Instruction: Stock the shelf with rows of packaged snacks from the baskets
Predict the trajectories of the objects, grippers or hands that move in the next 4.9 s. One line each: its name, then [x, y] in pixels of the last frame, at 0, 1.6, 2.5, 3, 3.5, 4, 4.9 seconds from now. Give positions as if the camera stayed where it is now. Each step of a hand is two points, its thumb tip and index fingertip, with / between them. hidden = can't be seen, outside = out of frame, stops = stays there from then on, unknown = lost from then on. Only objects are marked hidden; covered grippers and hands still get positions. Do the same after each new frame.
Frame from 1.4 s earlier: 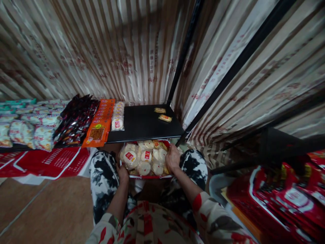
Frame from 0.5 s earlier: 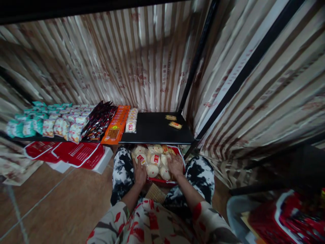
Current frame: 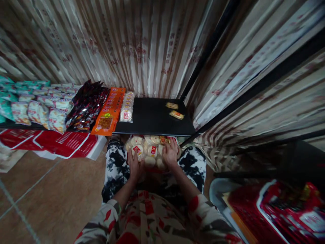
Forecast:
round rice cracker packet: [137, 150] [144, 144] [137, 141] [126, 120] stops
round rice cracker packet: [153, 151] hidden hidden hidden hidden hidden [146, 144]
left hand: [141, 159]/[137, 151] [141, 153]/[145, 149] [132, 140]/[136, 134] [127, 126]/[126, 119] [125, 125]/[127, 118] [133, 141]/[132, 137] [139, 148]/[143, 146]
right hand: [165, 149]/[164, 144] [149, 142]/[148, 141] [141, 138]/[140, 134] [129, 120]/[130, 120] [131, 118]/[132, 117] [144, 145]/[141, 144] unknown

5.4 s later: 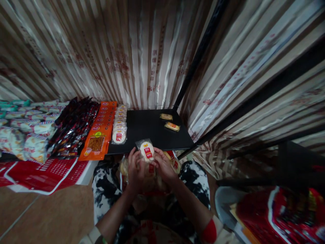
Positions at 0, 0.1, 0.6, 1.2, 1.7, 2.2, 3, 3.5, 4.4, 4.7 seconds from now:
round rice cracker packet: [147, 151] [147, 151] [145, 127] [136, 111] [134, 111] stops
round rice cracker packet: hidden hidden hidden hidden hidden hidden [151, 170] [152, 164] [144, 140] [141, 126]
left hand: [141, 160]/[141, 153] [142, 156]/[143, 149] [142, 131]/[143, 125] [138, 114]/[137, 111] [137, 115]/[135, 110] [147, 153]/[150, 151] [141, 170]/[144, 170] [149, 166]/[151, 166] [140, 143]/[136, 134] [139, 131]/[137, 125]
right hand: [153, 156]/[153, 150] [153, 153]/[153, 148] [147, 127]/[150, 127] [138, 112]/[139, 111] [139, 110]/[140, 109] [159, 144]/[156, 141] [161, 171]/[157, 167] [152, 169]/[150, 159] [149, 139]/[149, 138] [146, 128]/[146, 128]

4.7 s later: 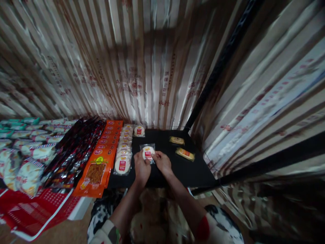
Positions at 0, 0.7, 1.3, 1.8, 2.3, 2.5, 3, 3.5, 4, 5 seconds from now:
round rice cracker packet: [148, 153] [139, 132] stops
round rice cracker packet: hidden hidden hidden hidden [180, 220] [179, 220] [162, 214] [159, 204] [153, 183] [140, 142]
left hand: [145, 159]/[143, 151] [142, 136]/[142, 134] [143, 138]/[144, 135] [162, 179]/[167, 173] [178, 225]/[179, 214] [174, 223]/[176, 211] [155, 205]/[155, 198] [151, 197]/[152, 189] [147, 182]/[146, 178] [141, 148]/[140, 143]
right hand: [153, 155]/[152, 154] [143, 134]/[143, 135] [145, 136]/[146, 134] [169, 168]/[164, 163] [185, 223]/[177, 208] [183, 226]/[176, 210] [163, 235]/[161, 207] [165, 202]/[162, 191] [159, 183]/[160, 179] [144, 144]/[144, 142]

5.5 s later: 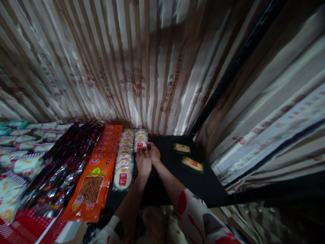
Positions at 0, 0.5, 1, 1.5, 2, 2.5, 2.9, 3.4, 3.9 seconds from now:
round rice cracker packet: hidden hidden hidden outside outside [170, 207] [152, 167] [142, 153] [141, 151]
left hand: [145, 152]/[143, 149] [149, 159]/[148, 154] outside/[183, 239] outside [172, 224]/[171, 208] [161, 204]/[160, 201] [153, 179]/[151, 168] [146, 162]/[144, 156] [147, 162]/[144, 155]
right hand: [146, 148]/[146, 145] [152, 156]/[151, 152] [189, 232]/[179, 221] outside/[173, 240] [185, 242]/[180, 223] [177, 220]/[174, 210] [154, 170]/[157, 166] [146, 157]/[148, 154] [147, 155]/[148, 152]

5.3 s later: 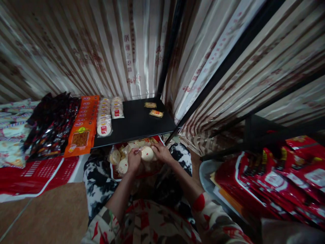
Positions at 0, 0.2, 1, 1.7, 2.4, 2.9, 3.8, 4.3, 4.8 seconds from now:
round rice cracker packet: [147, 154] [138, 147] [134, 133] [131, 133] [120, 117] stops
left hand: [140, 152]/[141, 150] [131, 146]/[131, 145] [129, 137]/[126, 136] [127, 131]/[125, 131] [124, 127]/[122, 119] [124, 127]/[122, 119] [140, 149]/[142, 147] [136, 152]/[136, 147] [135, 152]/[136, 145]
right hand: [153, 147]/[150, 145] [145, 147]/[144, 139] [139, 135]/[136, 135] [134, 134]/[135, 134] [124, 115]/[125, 114] [123, 116]/[123, 115] [144, 144]/[142, 143] [141, 147]/[139, 142] [142, 149]/[140, 147]

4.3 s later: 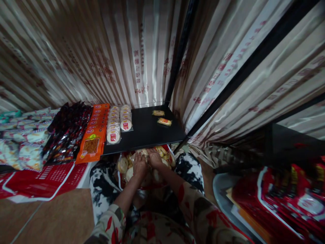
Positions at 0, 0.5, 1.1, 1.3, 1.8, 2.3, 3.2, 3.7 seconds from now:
round rice cracker packet: hidden [148, 161] [148, 159] [148, 159] [140, 154] [131, 135] [126, 128] [126, 130]
left hand: [144, 162]/[144, 155] [143, 161]/[143, 154] [144, 160]/[138, 150] [145, 161]/[140, 154] [138, 155]/[136, 155] [133, 146]/[131, 137] [131, 139]/[129, 131] [137, 157]/[140, 154]
right hand: [149, 157]/[146, 150] [150, 159]/[148, 156] [153, 157]/[149, 155] [152, 151]/[151, 150] [145, 153]/[146, 150] [135, 133]/[138, 130] [132, 127]/[133, 124] [143, 150]/[141, 149]

